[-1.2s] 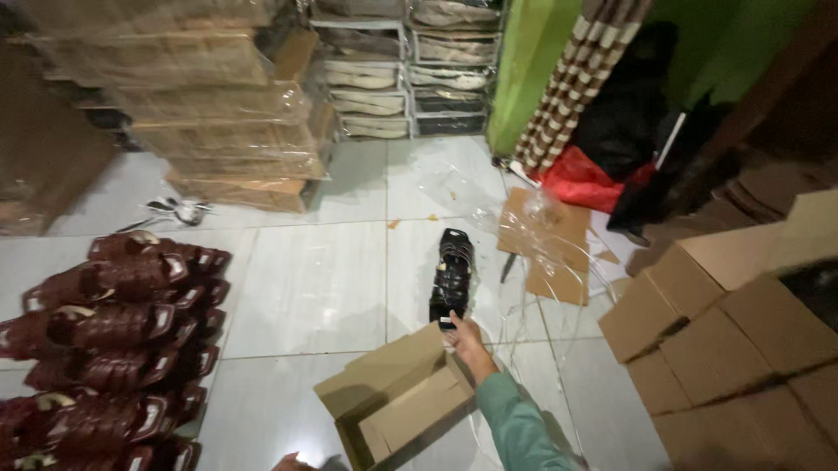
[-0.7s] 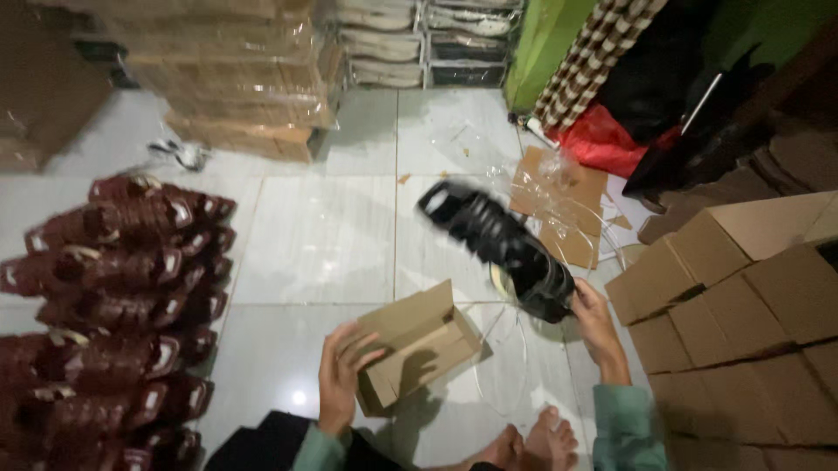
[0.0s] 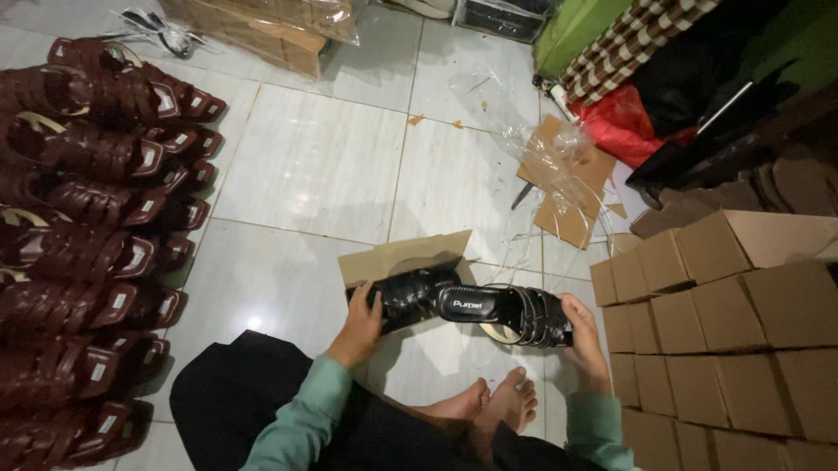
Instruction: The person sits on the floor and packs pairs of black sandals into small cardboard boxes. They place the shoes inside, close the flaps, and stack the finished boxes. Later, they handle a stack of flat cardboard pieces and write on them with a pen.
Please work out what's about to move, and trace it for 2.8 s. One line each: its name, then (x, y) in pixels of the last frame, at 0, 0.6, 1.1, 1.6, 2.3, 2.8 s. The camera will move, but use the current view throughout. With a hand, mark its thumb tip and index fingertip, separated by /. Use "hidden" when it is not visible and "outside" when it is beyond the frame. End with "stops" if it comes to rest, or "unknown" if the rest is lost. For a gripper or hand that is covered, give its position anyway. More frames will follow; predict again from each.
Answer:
small cardboard shoe box: (406, 277) (393, 274) (380, 277) (425, 263) (793, 193) (793, 193)
black strappy sandal: (508, 313) (410, 288) (384, 284) (429, 272) (823, 194) (823, 194)
left hand: (384, 317)/(380, 285) (358, 331)/(362, 291) (357, 321)/(360, 305) (406, 309)/(372, 263) (774, 237)/(766, 179) (489, 358)/(493, 357)
right hand: (565, 297)/(551, 299) (467, 280)/(462, 263) (433, 276)/(431, 263) (499, 366)/(496, 363) (510, 376)/(511, 371) (498, 376)/(497, 374)

